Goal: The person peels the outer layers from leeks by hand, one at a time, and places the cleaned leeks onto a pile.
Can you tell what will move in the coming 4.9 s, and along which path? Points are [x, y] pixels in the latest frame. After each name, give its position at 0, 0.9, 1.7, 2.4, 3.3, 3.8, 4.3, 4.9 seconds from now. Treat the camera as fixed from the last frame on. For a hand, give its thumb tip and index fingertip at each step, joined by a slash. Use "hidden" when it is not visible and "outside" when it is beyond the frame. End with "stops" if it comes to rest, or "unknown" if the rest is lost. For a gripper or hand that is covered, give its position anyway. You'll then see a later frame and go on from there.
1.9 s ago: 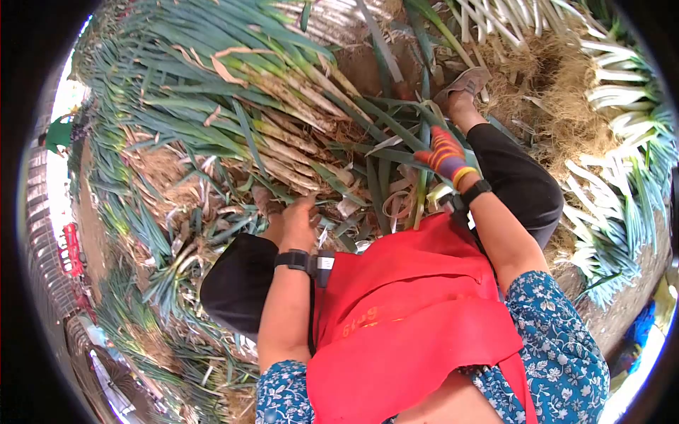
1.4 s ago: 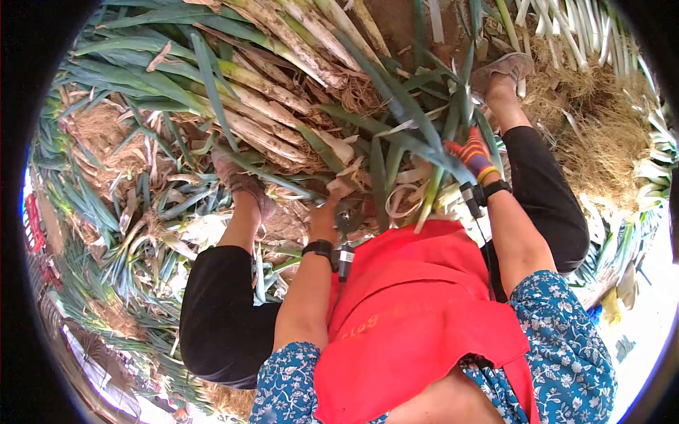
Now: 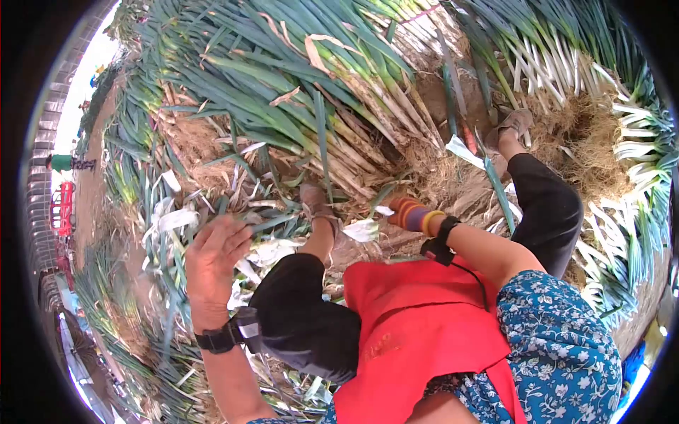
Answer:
leek with blemished stalk: hidden [323, 82] [320, 40] [322, 143] [183, 241] stops
long leek with curved white stalk: hidden hidden hidden hidden [358, 70] [337, 96] [286, 138] [233, 238]
left hand: [217, 229]/[228, 218] [347, 139]/[350, 140] [402, 206]/[407, 194] [304, 129]/[303, 118] [327, 177]/[328, 167] [350, 148]/[348, 143] [353, 169]/[344, 150] [243, 236]/[231, 211]
right hand: [392, 222]/[394, 214] [385, 197]/[383, 190] [421, 199]/[433, 168] [427, 233]/[430, 209] [401, 130]/[413, 108] [403, 208]/[403, 187] [418, 245]/[414, 197] [441, 277]/[441, 257]

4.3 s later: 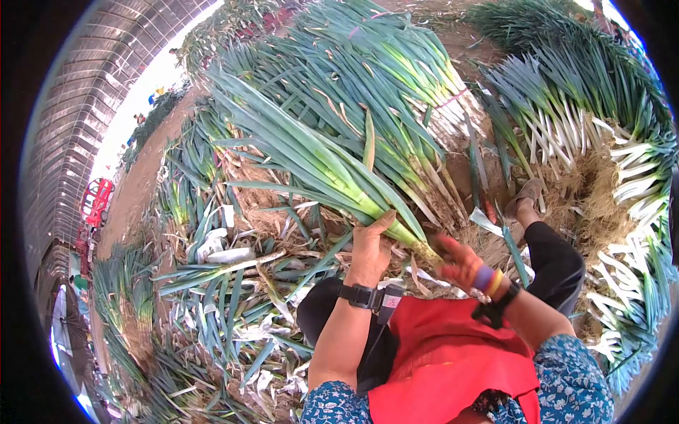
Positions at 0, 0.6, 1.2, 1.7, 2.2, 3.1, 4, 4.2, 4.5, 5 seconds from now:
long leek with curved white stalk: [350, 191] [310, 240] [319, 237] [347, 193] [327, 282] [314, 322] [339, 300] [344, 298] [349, 301] [351, 329]
left hand: [392, 215]/[387, 203] [320, 238]/[312, 225] [362, 255]/[346, 237] [455, 300]/[441, 278] [381, 276]/[380, 266] [391, 310]/[388, 298] [368, 299]/[383, 289] [370, 307]/[387, 294] [368, 294]/[384, 288] [352, 328]/[379, 307]
right hand: [433, 275]/[433, 242] [448, 295]/[449, 281] [435, 296]/[431, 274] [453, 266]/[458, 247] [462, 280]/[460, 250] [428, 269]/[427, 260] [432, 305]/[430, 297] [437, 315]/[432, 302] [431, 325]/[433, 316] [458, 296]/[460, 288]

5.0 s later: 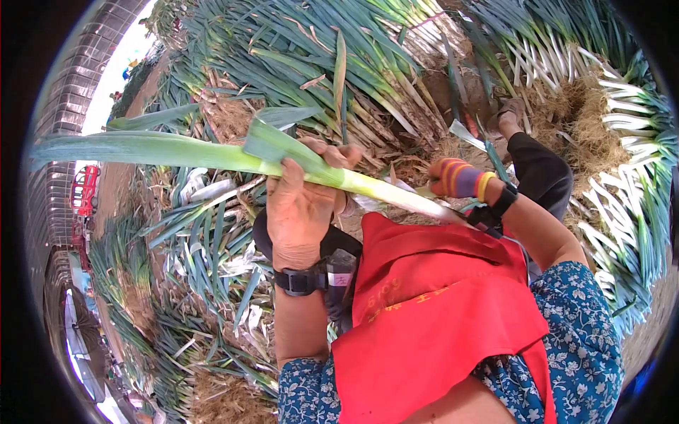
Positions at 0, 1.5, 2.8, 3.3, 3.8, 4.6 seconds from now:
long leek with curved white stalk: [286, 167] [288, 119] [305, 170] [251, 195] [274, 195] [251, 135]
left hand: [286, 162]/[320, 145] [328, 146]/[334, 121] [331, 161]/[337, 162] [261, 182]/[265, 179] [275, 178]/[288, 163] [376, 170]/[374, 157]
right hand: [435, 189]/[436, 182] [413, 220]/[411, 215] [373, 191]/[360, 173] [511, 133]/[515, 127] [404, 176]/[402, 148] [399, 185]/[400, 167]

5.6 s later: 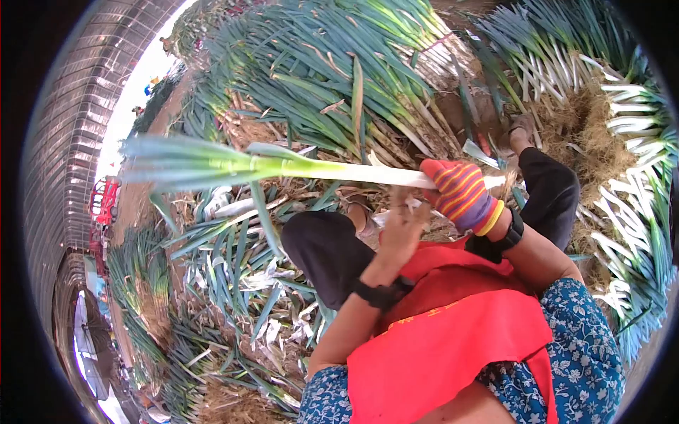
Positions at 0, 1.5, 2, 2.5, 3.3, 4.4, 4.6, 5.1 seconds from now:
long leek with curved white stalk: [292, 167] [296, 202] [276, 213] [303, 212] [304, 213] [312, 234] [316, 227] [311, 242]
left hand: [415, 201]/[402, 177] [259, 207]/[265, 204] [240, 218]/[251, 217] [258, 217]/[270, 212] [318, 203]/[320, 194] [340, 236]/[337, 217] [340, 229]/[338, 210] [351, 241]/[350, 221]
right hand: [428, 191]/[428, 174] [426, 168]/[416, 163] [467, 205]/[463, 191] [442, 162]/[442, 139] [461, 210]/[460, 185] [461, 176]/[454, 158] [444, 208]/[437, 185] [466, 178]/[469, 172]

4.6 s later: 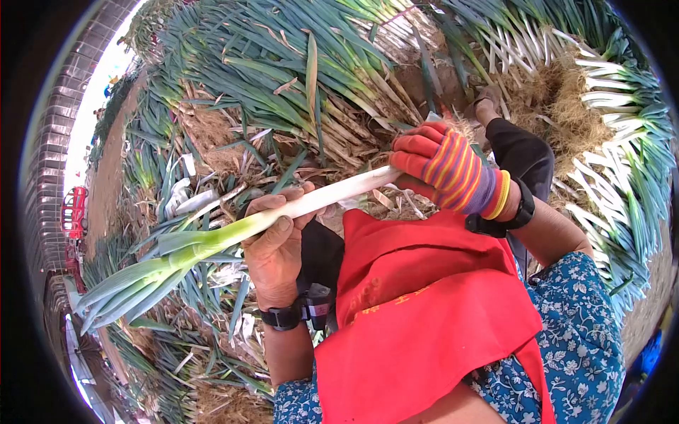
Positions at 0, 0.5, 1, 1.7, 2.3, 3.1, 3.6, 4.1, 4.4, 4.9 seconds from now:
long leek with curved white stalk: [260, 222] [261, 236] [235, 229] [264, 234] [261, 208] [297, 128] [289, 104] outside hidden hidden
left hand: [286, 221]/[282, 199] [301, 233]/[299, 210] [275, 209]/[276, 204] [301, 199]/[305, 197] [268, 195]/[273, 190] [293, 113]/[296, 119] [335, 101]/[329, 106] [470, 80]/[468, 72] [450, 33]/[448, 17] [359, 48]/[364, 43]
right hand: [407, 187]/[396, 160] [430, 151]/[433, 144] [480, 121]/[479, 114] [369, 156]/[373, 142] [465, 107]/[466, 104] [457, 139]/[448, 122] [467, 158]/[464, 143] [504, 81]/[508, 75] [481, 78]/[484, 72] [398, 103]/[410, 101]

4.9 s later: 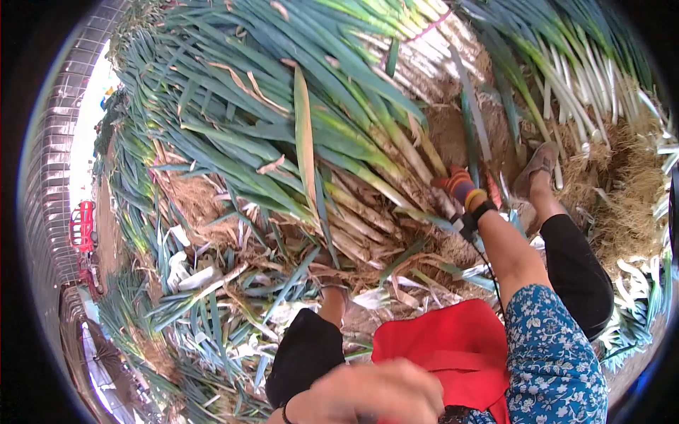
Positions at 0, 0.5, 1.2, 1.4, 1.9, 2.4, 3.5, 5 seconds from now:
thick leek with broad green leaves: [377, 117] [354, 181] [308, 405] outside [212, 397] outside outside outside
slender leek with dark leaves: [414, 127] [420, 198] [480, 372] stops
left hand: outside/[418, 416] [383, 313]/[386, 306] outside outside outside outside [385, 422]/[383, 406] outside
right hand: [432, 182]/[446, 171] [441, 292]/[447, 270] [457, 411]/[467, 380] outside/[451, 421] [493, 345]/[500, 326] [421, 414]/[427, 396] outside [426, 414]/[433, 403]

